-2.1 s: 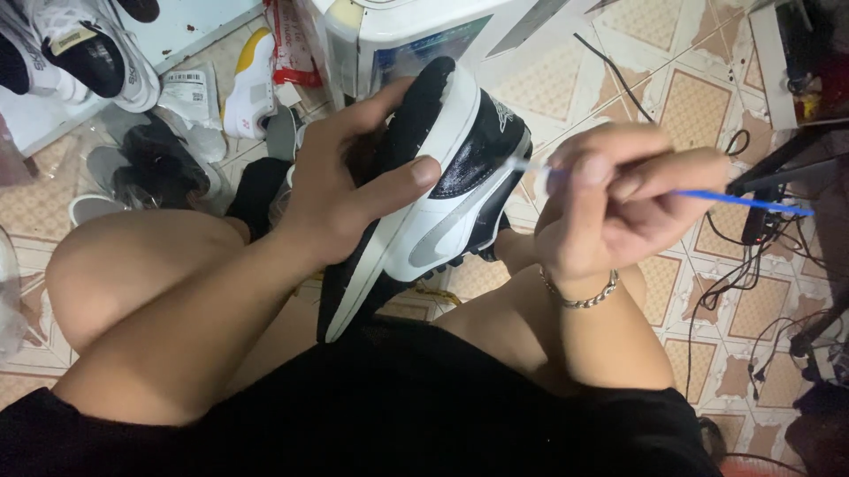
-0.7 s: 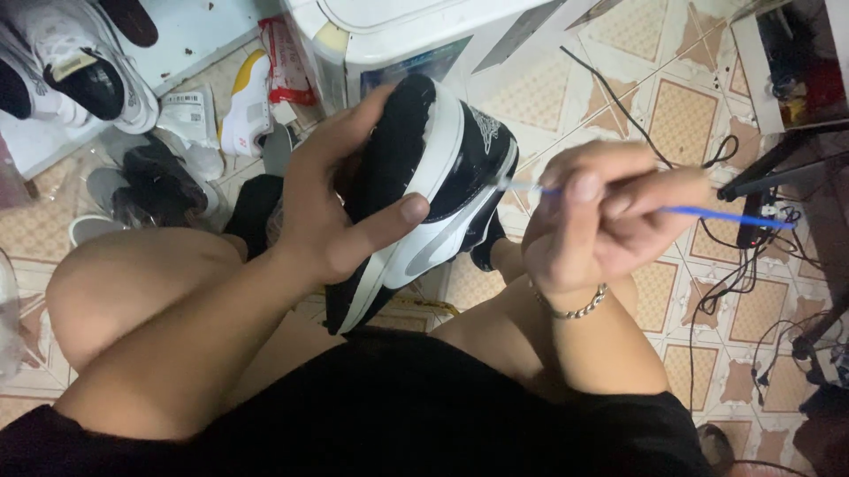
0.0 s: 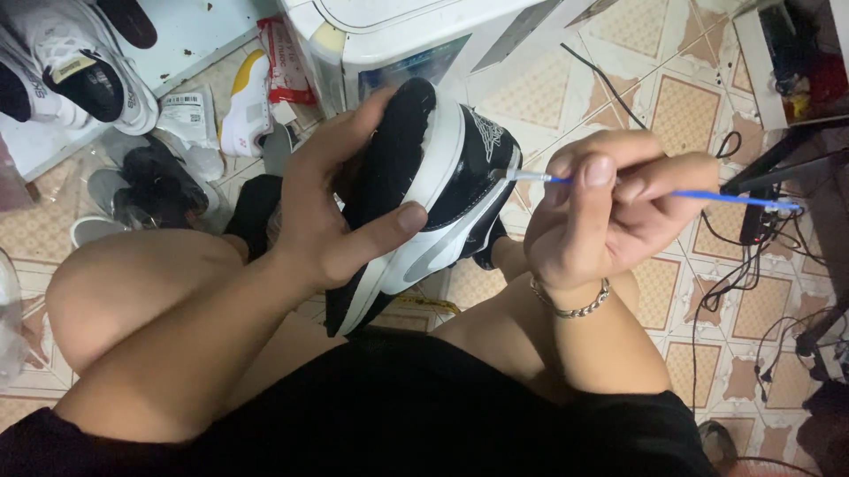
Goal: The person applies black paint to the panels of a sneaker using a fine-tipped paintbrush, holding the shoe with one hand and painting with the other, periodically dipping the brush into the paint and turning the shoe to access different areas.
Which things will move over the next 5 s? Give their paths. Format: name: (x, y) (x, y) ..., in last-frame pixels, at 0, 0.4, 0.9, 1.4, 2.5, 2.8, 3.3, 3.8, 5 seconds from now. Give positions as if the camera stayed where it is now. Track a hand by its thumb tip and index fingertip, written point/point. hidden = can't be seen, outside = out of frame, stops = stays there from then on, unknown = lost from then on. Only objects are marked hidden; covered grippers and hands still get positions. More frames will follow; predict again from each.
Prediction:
blue fine-tipped paintbrush: (646, 191) (649, 182) (654, 184) (658, 184) (662, 168) (668, 173) (670, 177) (661, 203) (635, 248)
right hand: (601, 154)/(639, 178) (605, 151)/(643, 175) (607, 150)/(645, 174) (615, 148)/(652, 174) (620, 133)/(650, 161) (632, 136)/(660, 165) (624, 143)/(651, 170) (611, 168)/(649, 196) (571, 198)/(626, 229)

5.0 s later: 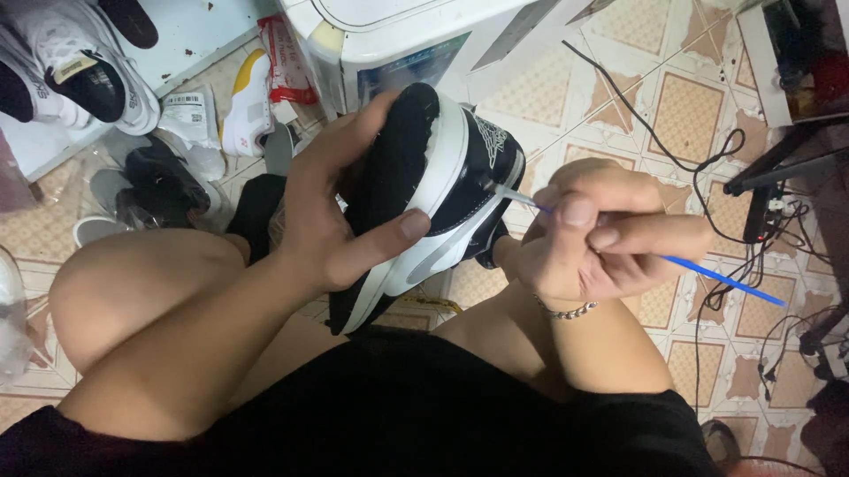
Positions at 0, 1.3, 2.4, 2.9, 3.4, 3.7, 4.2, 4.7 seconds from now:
black, white and grey sneaker: (427, 201) (431, 200) (417, 205) (414, 206) (414, 209) (417, 210) (420, 205) (451, 178)
blue fine-tipped paintbrush: (634, 245) (651, 238) (601, 241) (583, 233) (582, 239) (584, 240) (654, 213) (674, 253)
left hand: (416, 223)/(394, 109) (418, 222)/(394, 104) (416, 193)/(402, 105) (417, 188)/(405, 105) (416, 190)/(404, 107) (418, 190)/(408, 111) (422, 204)/(395, 110) (450, 256)/(391, 148)
right hand: (569, 196)/(625, 227) (599, 191)/(646, 227) (525, 197)/(589, 220) (509, 205)/(566, 221) (514, 200)/(570, 218) (513, 207)/(567, 225) (605, 175)/(635, 197) (647, 221)/(672, 239)

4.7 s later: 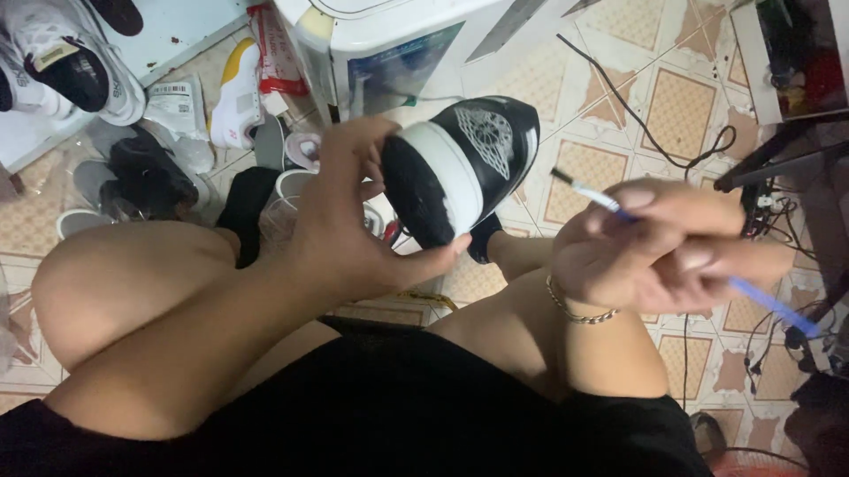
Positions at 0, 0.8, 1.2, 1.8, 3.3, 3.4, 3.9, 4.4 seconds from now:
blue fine-tipped paintbrush: (683, 252) (622, 299) (621, 298) (618, 301) (629, 301) (626, 303) (624, 295) (635, 301)
right hand: (657, 219)/(682, 237) (570, 259)/(622, 281) (567, 246)/(624, 279) (553, 250)/(619, 283) (581, 259)/(633, 275) (568, 273)/(618, 284) (552, 236)/(629, 272) (612, 272)/(635, 283)

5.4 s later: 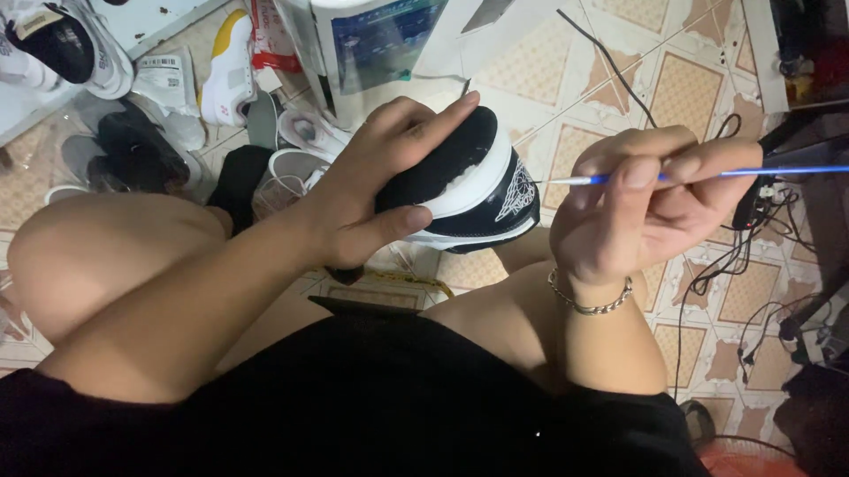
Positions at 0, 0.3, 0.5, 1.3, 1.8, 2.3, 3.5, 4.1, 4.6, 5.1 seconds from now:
black, white and grey sneaker: (458, 186) (457, 184) (460, 184) (465, 184) (467, 187) (464, 188) (463, 194) (466, 197) stops
blue fine-tipped paintbrush: (692, 175) (677, 203) (684, 203) (690, 226) (692, 244) (687, 238) (690, 258) (695, 255) (693, 233) (699, 212)
left hand: (424, 222)/(456, 109) (431, 224)/(458, 114) (432, 223)/(457, 110) (438, 225)/(461, 106) (440, 227)/(464, 105) (438, 225)/(464, 109) (436, 233)/(464, 111) (434, 237)/(467, 114) (435, 244)/(469, 121) (435, 249)/(469, 123)
right hand: (645, 151)/(679, 164) (613, 183)/(662, 196) (610, 183)/(664, 198) (607, 197)/(667, 222) (605, 206)/(658, 230) (606, 205)/(661, 227) (611, 225)/(664, 251) (615, 222)/(666, 249) (616, 209)/(670, 231) (625, 181)/(675, 206)

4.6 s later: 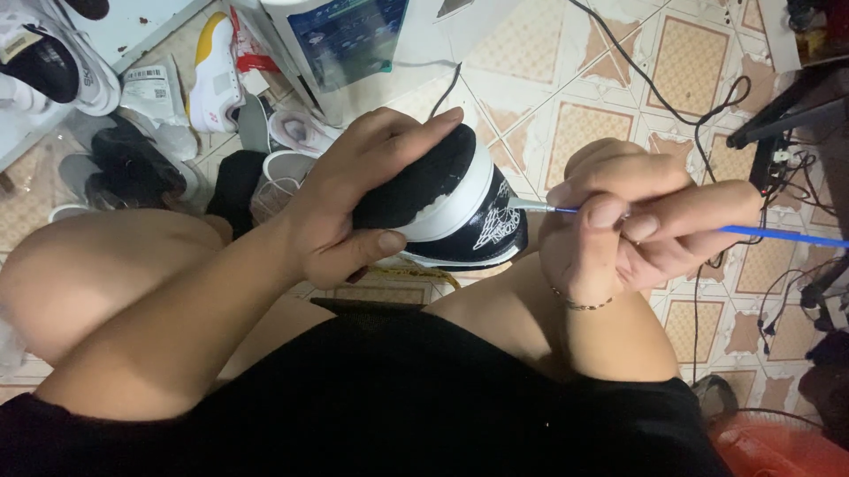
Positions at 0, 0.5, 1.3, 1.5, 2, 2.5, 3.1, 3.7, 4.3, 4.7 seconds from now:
black, white and grey sneaker: (440, 200) (443, 204) (444, 204) (445, 206) (443, 207) (444, 221) (412, 227) (355, 228) (381, 214) (383, 204)
blue fine-tipped paintbrush: (677, 223) (681, 200) (683, 214) (688, 198) (685, 216) (690, 173) outside outside outside outside
left hand: (411, 247)/(440, 121) (410, 252)/(440, 123) (410, 251)/(442, 125) (407, 253)/(440, 124) (409, 254)/(440, 128) (406, 262)/(445, 126) (290, 103)/(383, 98) (197, 82)/(311, 77) (238, 83)/(329, 77) (230, 93)/(342, 98)
right hand: (596, 202)/(654, 221) (603, 172)/(657, 195) (606, 183)/(656, 209) (617, 165)/(665, 194) (611, 177)/(658, 203) (636, 145)/(675, 172) outside outside outside outside

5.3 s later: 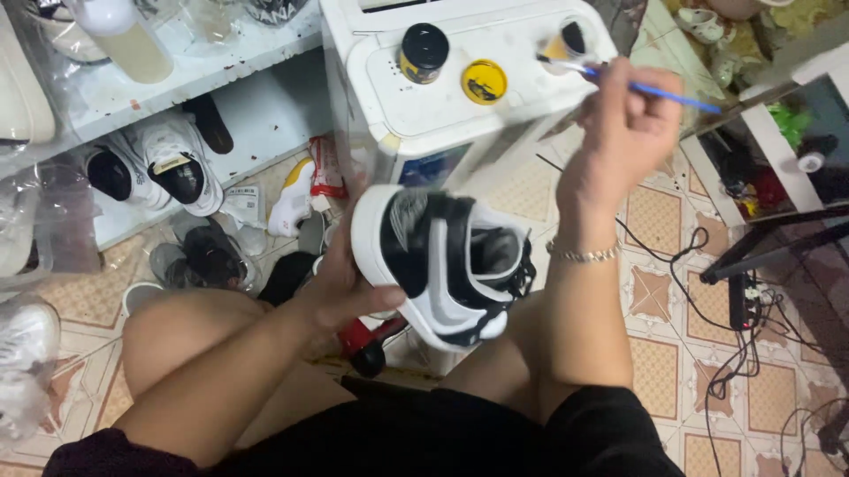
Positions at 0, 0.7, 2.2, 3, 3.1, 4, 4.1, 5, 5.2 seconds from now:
black, white and grey sneaker: (438, 265) (419, 241) (430, 269) (422, 264) (426, 266) (430, 269) (431, 269) (420, 263) (414, 256)
blue fine-tipped paintbrush: (627, 83) (709, 391) outside outside outside outside outside outside outside
left hand: (403, 299)/(403, 204) (434, 324)/(448, 334) (454, 395)/(496, 421) (469, 407)/(502, 421) (467, 403)/(502, 421) (463, 410)/(503, 421) (461, 409)/(503, 422) (461, 406)/(499, 415) (467, 404)/(501, 413)
right hand: (618, 69)/(629, 82) (710, 389)/(723, 389) (617, 426)/(665, 476) (583, 442)/outside (586, 432)/outside (573, 457)/outside (573, 466)/outside (580, 463)/outside (583, 457)/outside

